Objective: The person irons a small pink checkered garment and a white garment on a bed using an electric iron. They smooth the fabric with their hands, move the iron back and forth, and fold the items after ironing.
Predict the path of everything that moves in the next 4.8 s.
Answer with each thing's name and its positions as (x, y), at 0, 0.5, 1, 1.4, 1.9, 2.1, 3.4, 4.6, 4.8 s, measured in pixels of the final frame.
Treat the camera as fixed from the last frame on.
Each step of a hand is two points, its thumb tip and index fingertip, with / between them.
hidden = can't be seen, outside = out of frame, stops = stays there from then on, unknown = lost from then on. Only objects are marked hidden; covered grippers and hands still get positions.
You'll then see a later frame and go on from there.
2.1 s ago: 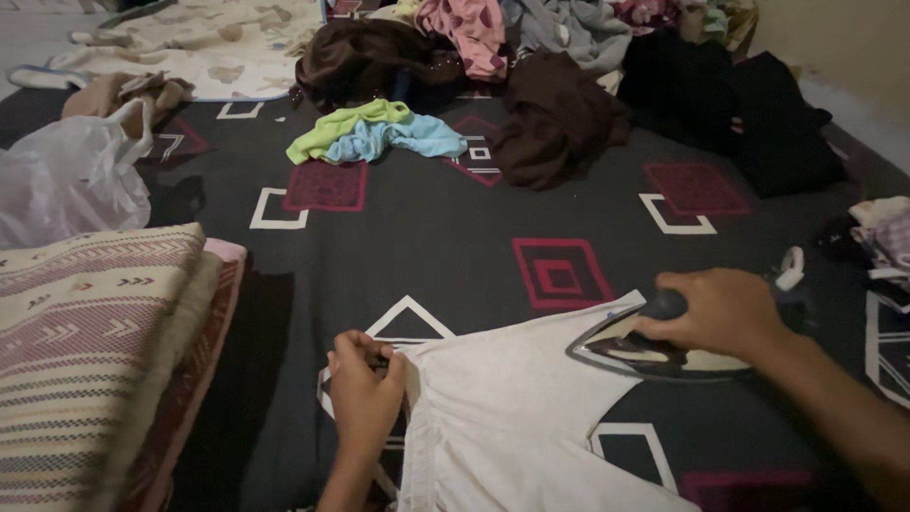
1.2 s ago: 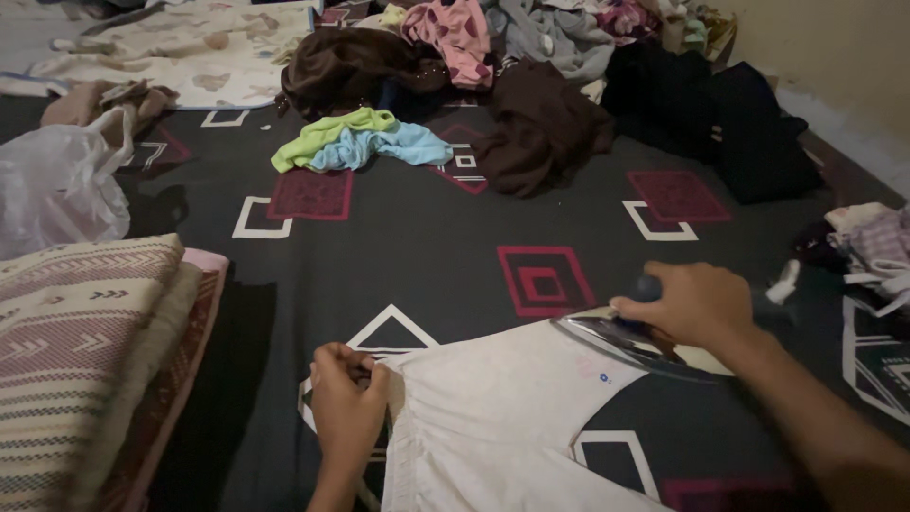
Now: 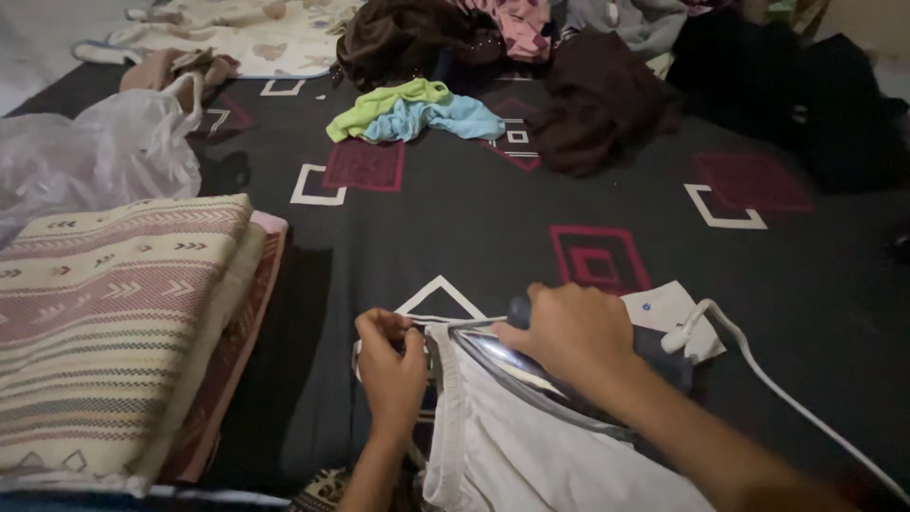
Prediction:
electric iron: (566, 371) (651, 402) (779, 347) (720, 368) (748, 335) (777, 330) outside stops
small white pants: (537, 434) (537, 434) (537, 434) (537, 434) (537, 434) (537, 434) (590, 402) (745, 287) (727, 269)
left hand: (409, 328)/(393, 318) (432, 329)/(417, 320) (456, 339)/(435, 317) (439, 335)/(429, 322) (441, 330)/(434, 326) (444, 329)/(434, 325) (504, 302)/(498, 296) (765, 277)/(666, 207) (683, 261)/(622, 211)
right hand: (495, 334)/(540, 317) (543, 342)/(585, 320) (685, 301)/(729, 272) (581, 331)/(609, 303) (611, 302)/(651, 286) (667, 303)/(697, 277) (681, 323)/(668, 232) (690, 205)/(692, 187) (704, 195)/(694, 174)

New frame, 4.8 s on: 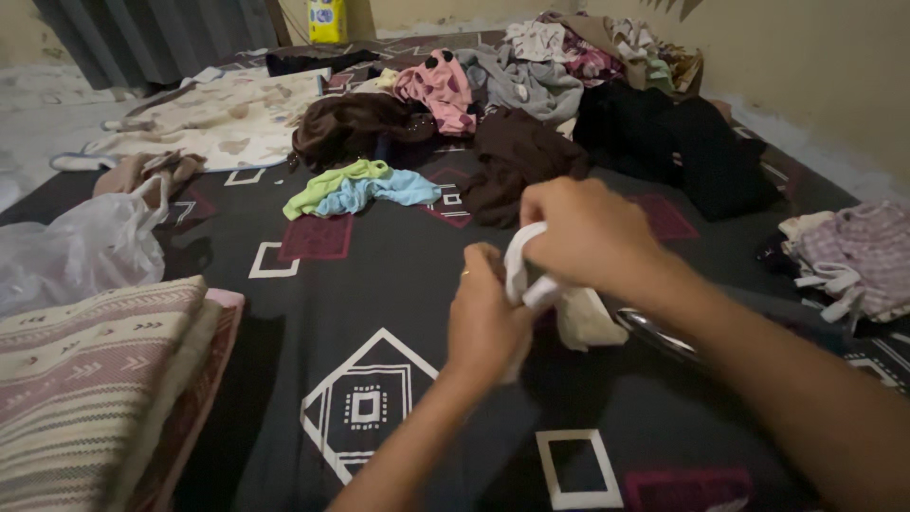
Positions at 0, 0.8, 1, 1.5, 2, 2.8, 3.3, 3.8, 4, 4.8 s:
small white pants: (557, 302) (542, 192) (543, 271) (581, 329) (480, 167) (476, 351) stops
left hand: (545, 299)/(495, 265) (374, 198)/(366, 194) (467, 317)/(457, 289) (491, 328)/(497, 311) (376, 127)/(384, 108) (384, 426)/(405, 406) (530, 422)/(530, 397) (574, 454)/(552, 390) (561, 443)/(530, 382) (564, 393)/(539, 356)
right hand: (538, 248)/(535, 233) (637, 183)/(624, 165) (579, 291)/(557, 273) (574, 305)/(571, 306) (618, 133)/(608, 116) (629, 422)/(611, 405) (622, 384)/(631, 386) (635, 401)/(634, 380) (635, 412)/(625, 397) (623, 411)/(615, 387)

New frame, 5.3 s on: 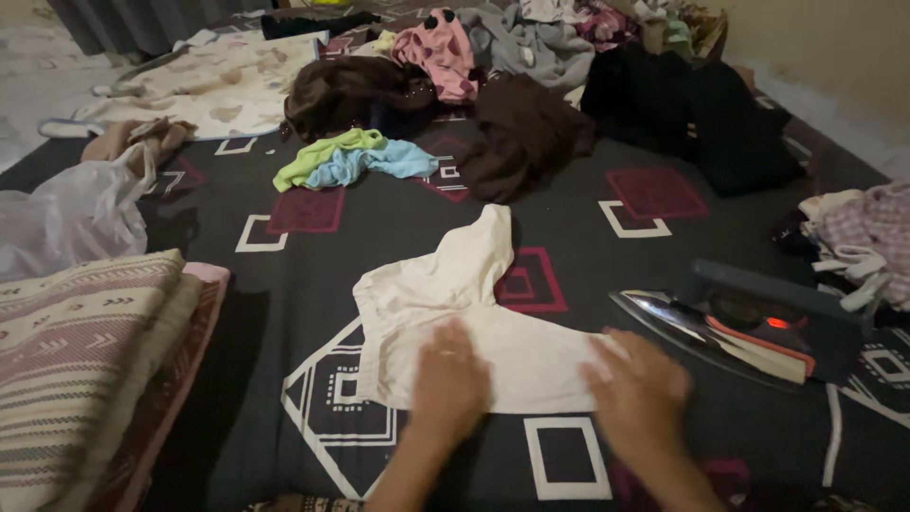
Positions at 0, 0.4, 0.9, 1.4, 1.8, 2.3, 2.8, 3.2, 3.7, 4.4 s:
electric iron: (738, 326) (738, 326) (738, 326) (738, 326) (738, 326) (731, 329) (570, 363) (542, 365) (583, 362) (470, 364)
left hand: (488, 365)/(465, 324) (451, 364)/(429, 326) (558, 377)/(544, 334) (494, 353)/(472, 314) (636, 372)/(604, 323) (587, 380)/(603, 372) (379, 364)/(362, 367) (372, 362)/(359, 362) (367, 363)/(360, 374) (369, 366)/(361, 376)
right hand: (585, 372)/(594, 341) (560, 368)/(588, 327) (568, 371)/(594, 331) (587, 375)/(594, 335) (708, 273)/(755, 236) (684, 291)/(723, 274) (538, 353)/(564, 317) (528, 335)/(565, 317) (590, 326)/(633, 306) (473, 331)/(515, 305)

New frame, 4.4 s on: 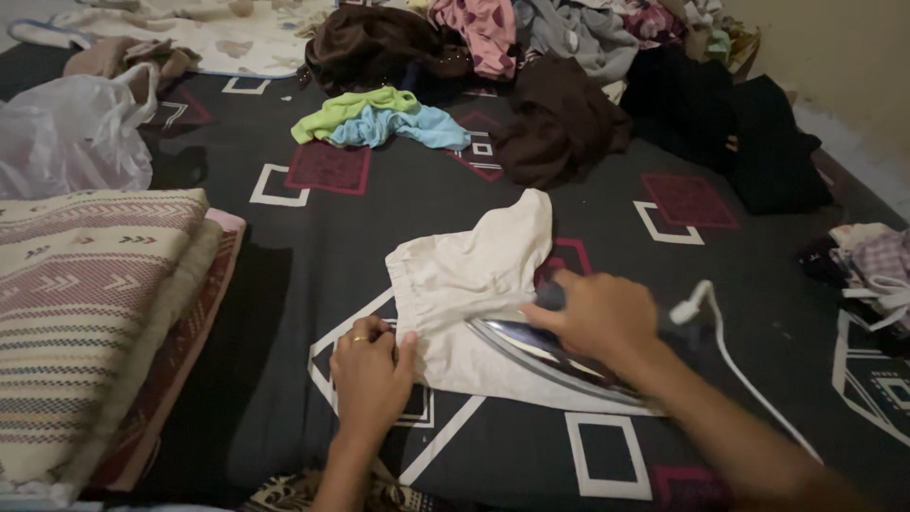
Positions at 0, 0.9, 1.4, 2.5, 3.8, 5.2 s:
electric iron: (583, 348) (534, 344) (542, 356) (670, 366) (648, 350) (530, 372)
left hand: (411, 339)/(397, 348) (393, 330)/(384, 312) (391, 330)/(390, 329) (413, 342)/(401, 352) (408, 338)/(396, 347) (406, 340)/(393, 354)
right hand: (527, 315)/(566, 293) (475, 310)/(511, 296) (485, 331)/(526, 314) (629, 335)/(665, 315) (606, 321)/(641, 305) (484, 364)/(522, 332)

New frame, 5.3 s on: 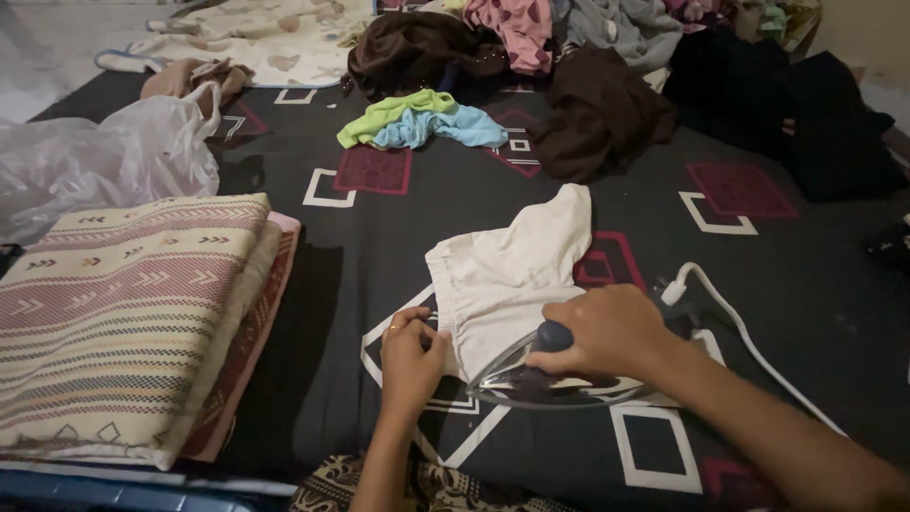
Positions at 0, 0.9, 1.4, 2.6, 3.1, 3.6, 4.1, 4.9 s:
electric iron: (577, 367) (572, 333) (693, 341) (736, 382) (583, 326) (720, 336) (594, 337) (578, 359)
right hand: (523, 364)/(551, 325) (517, 310)/(558, 291) (648, 309)/(688, 298) (695, 353)/(738, 332) (528, 283)/(566, 274) (667, 291)/(710, 276) (540, 307)/(576, 292) (525, 351)/(557, 322)

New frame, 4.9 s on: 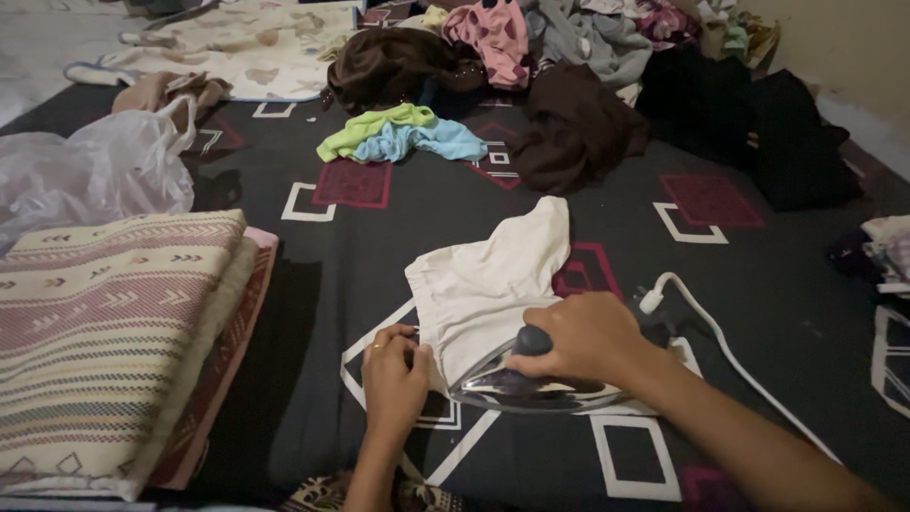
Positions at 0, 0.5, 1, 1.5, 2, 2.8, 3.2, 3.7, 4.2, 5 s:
electric iron: (560, 373) (551, 377) (563, 378) (698, 364) (546, 339) (587, 380) (686, 371) (826, 351) stops
small white pants: (515, 309) (515, 309) (515, 309) (515, 309) (515, 309) (515, 309) (515, 309) (515, 309) (525, 322) (533, 409)
left hand: (424, 348)/(417, 356) (426, 351)/(417, 358) (426, 352)/(418, 358) (428, 352)/(418, 359) (423, 352)/(413, 361) (425, 349)/(416, 355) (426, 346)/(415, 355) (428, 335)/(419, 341) (442, 361)/(410, 336) (466, 419)/(470, 401)
right hand: (508, 366)/(539, 336) (507, 363)/(541, 337) (506, 376)/(538, 347) (650, 332)/(687, 307) (483, 306)/(522, 291) (529, 362)/(564, 342) (640, 341)/(669, 343) (703, 328)/(754, 286) (664, 347)/(678, 325) (654, 411)/(660, 363)

